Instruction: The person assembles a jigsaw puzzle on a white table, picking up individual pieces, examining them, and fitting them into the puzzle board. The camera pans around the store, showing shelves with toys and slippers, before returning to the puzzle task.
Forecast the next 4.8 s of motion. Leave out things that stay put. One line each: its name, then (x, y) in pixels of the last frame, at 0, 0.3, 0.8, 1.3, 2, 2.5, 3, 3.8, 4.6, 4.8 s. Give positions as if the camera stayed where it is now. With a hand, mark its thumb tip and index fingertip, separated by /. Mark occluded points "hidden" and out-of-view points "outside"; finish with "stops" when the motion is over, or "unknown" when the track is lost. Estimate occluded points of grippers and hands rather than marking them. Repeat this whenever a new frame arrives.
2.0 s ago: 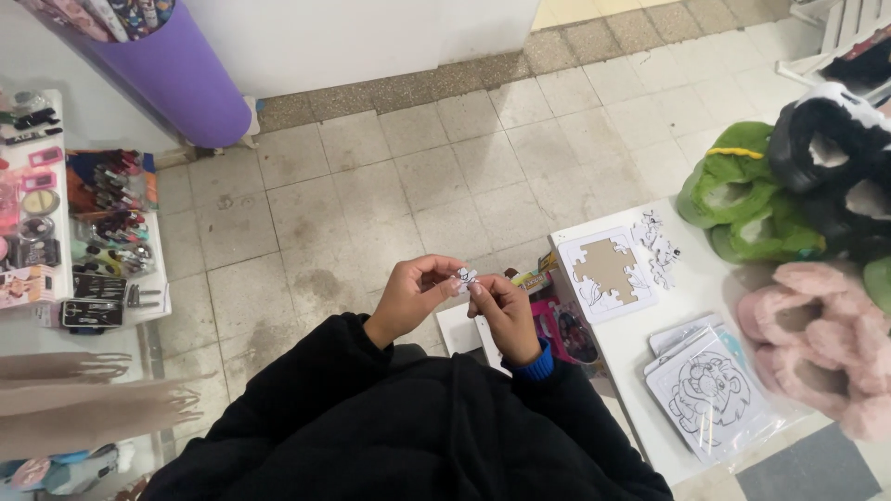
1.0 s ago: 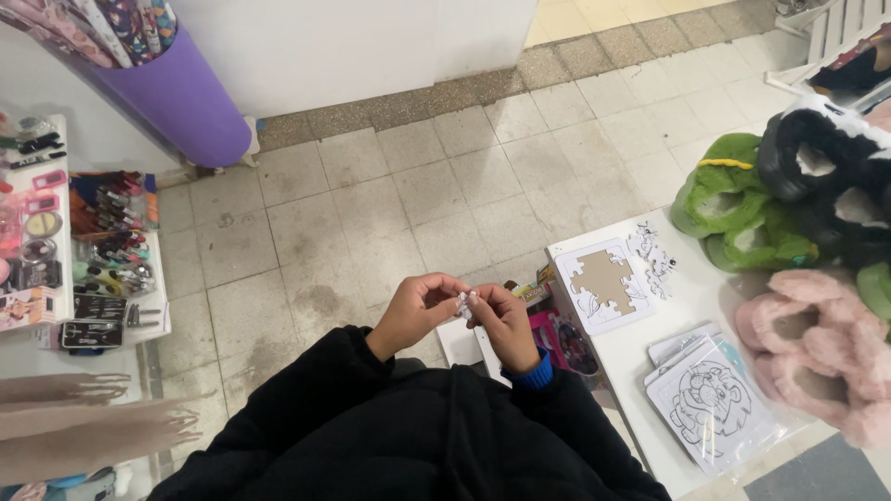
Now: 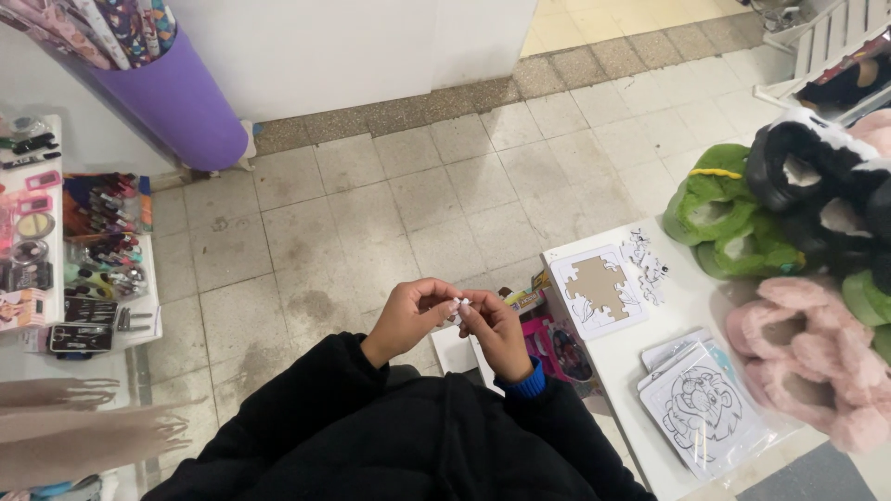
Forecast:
white jigsaw piece with black line drawing: (461, 308) (459, 314) (459, 310) (457, 314) (450, 307) (454, 310) (451, 304) (457, 293) (458, 292) (459, 286)
left hand: (452, 306)/(457, 298) (463, 324)/(459, 310) (459, 313)/(449, 312) (453, 303)/(458, 303) (445, 296)/(453, 289) (453, 313)/(451, 308) (448, 304)/(448, 301) stops
right hand: (463, 310)/(458, 297) (471, 307)/(462, 304) (468, 307)/(457, 307) (459, 316)/(452, 304) (460, 313)/(454, 304) (470, 306)/(463, 311) (465, 303)/(464, 310) (473, 294)/(473, 303) stops

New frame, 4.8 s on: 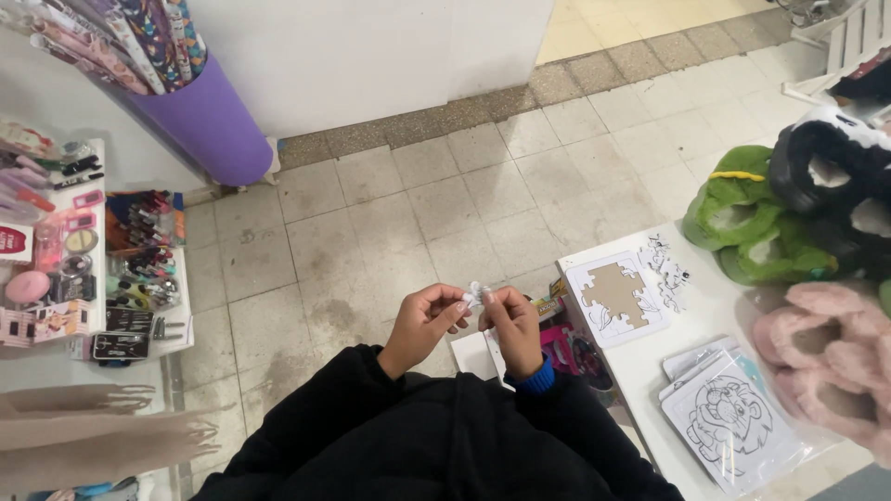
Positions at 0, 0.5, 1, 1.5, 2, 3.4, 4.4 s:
white jigsaw piece with black line drawing: (475, 295) (466, 305) (469, 316) (479, 311) (474, 329) (477, 312) (473, 224)
left hand: (462, 306)/(467, 300) (455, 308)/(459, 305) (461, 319)/(462, 314) (459, 309)/(469, 307) (474, 338)/(477, 337) (471, 308)/(472, 299) (463, 219)/(466, 211)
right hand: (484, 300)/(483, 311) (480, 309)/(477, 323) (482, 313)/(475, 330) (498, 310)/(489, 328) (485, 315)/(484, 325) (491, 303)/(484, 313) (484, 226)/(477, 230)

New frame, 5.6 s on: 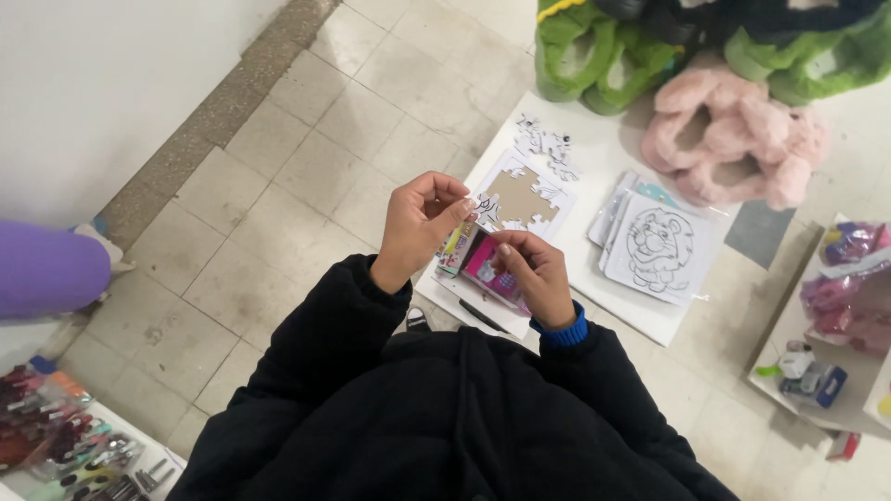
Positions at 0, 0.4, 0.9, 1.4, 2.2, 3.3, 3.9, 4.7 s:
white jigsaw piece with black line drawing: (484, 209) (533, 206) (528, 144) (515, 115) (538, 100) (533, 86) (521, 98) (512, 103)
left hand: (469, 203)/(466, 197) (514, 214)/(510, 205) (491, 196)/(499, 177) (493, 162)/(507, 133) (494, 163)/(503, 139) (489, 145)/(506, 138) stops
right hand: (503, 250)/(493, 240) (530, 234)/(525, 227) (532, 180)/(533, 167) (529, 151)/(534, 141) (552, 148)/(554, 133) (537, 127)/(539, 126) (525, 148)/(530, 139) (516, 147)/(529, 144)

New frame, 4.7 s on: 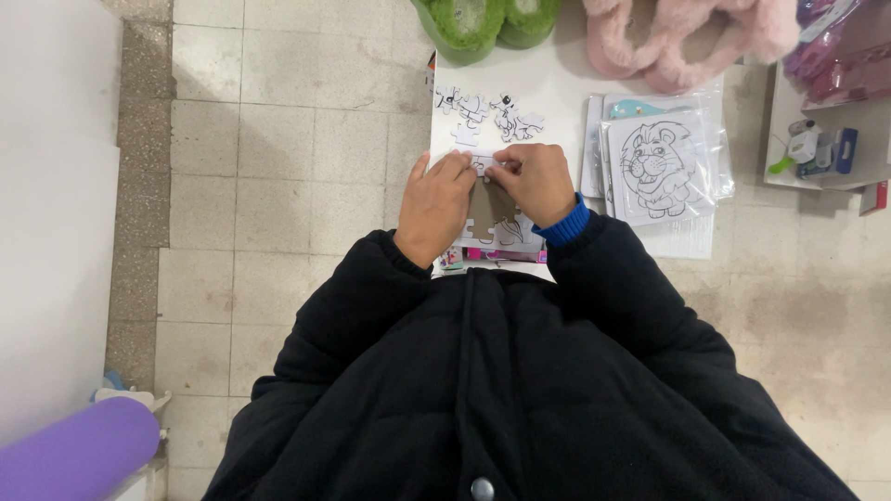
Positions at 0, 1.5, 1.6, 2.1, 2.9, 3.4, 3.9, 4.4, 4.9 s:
white jigsaw piece with black line drawing: (482, 164) hidden hidden (527, 130) stops
white jigsaw piece with curved black lines: (471, 109) (467, 111) (470, 111) (485, 215) (491, 181) (494, 173) (507, 193) (480, 223) (480, 227)
left hand: (465, 188)/(473, 173) (461, 192)/(469, 164) (464, 192)/(469, 166) (459, 230)/(466, 217) (481, 192)/(483, 186) (486, 182)/(479, 179) (478, 158)/(470, 121) (460, 237)/(463, 227) (453, 236)/(462, 222)
right hand: (489, 170)/(499, 158) (468, 114)/(485, 88) (470, 111)/(485, 91) (498, 215)/(483, 198) (507, 178)/(506, 156) (504, 182)/(504, 161) (521, 185)/(515, 171) (489, 218)/(479, 211) (488, 217)/(479, 209)

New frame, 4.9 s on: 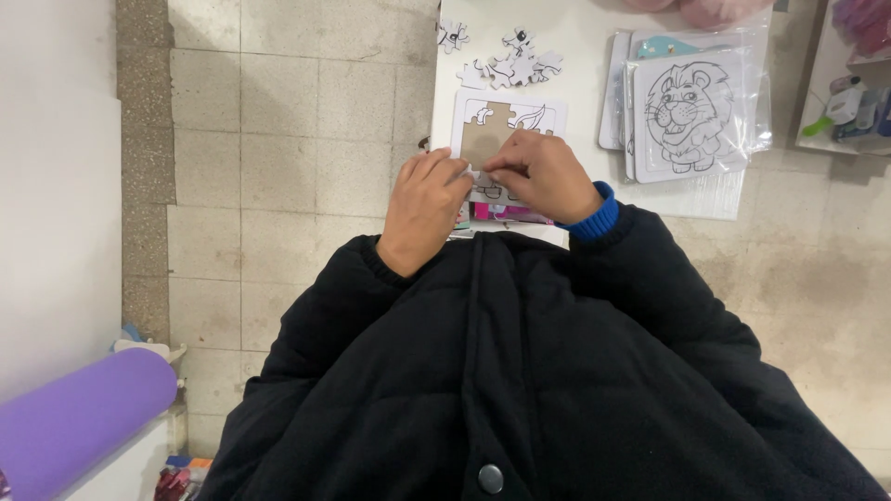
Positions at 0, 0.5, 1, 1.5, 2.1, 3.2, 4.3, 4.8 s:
white jigsaw piece with curved black lines: (487, 185) (550, 131) (539, 95) (539, 96) (547, 113) (500, 125) (519, 131) (540, 108)
right hand: (497, 175)/(488, 166) (561, 128)/(557, 118) (556, 91)/(554, 74) (549, 102)/(548, 72) (559, 103)/(563, 87) (495, 140)/(496, 115) (529, 130)/(515, 109) (551, 115)/(543, 95)

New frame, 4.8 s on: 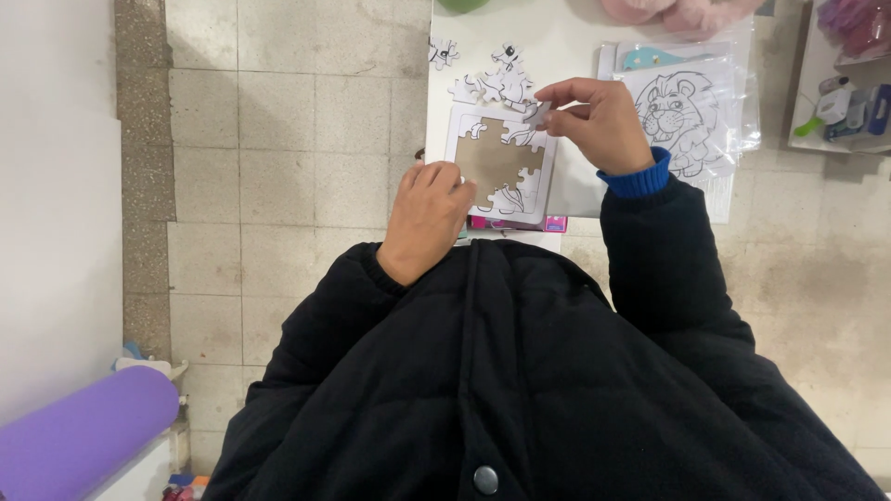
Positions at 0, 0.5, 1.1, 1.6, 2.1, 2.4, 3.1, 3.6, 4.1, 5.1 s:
white jigsaw piece with curved black lines: (536, 114) (539, 136) (530, 155) (527, 156) (528, 155) (526, 152) (528, 152) (550, 144) (561, 151) (524, 103)
right hand: (548, 122)/(539, 101) (550, 141)/(541, 125) (539, 151)/(542, 146) (534, 154)/(541, 145) (536, 154)/(542, 144) (533, 154)/(539, 144) (545, 153)/(537, 139) (564, 148)/(563, 144) (569, 132)/(556, 122) (520, 106)/(540, 91)

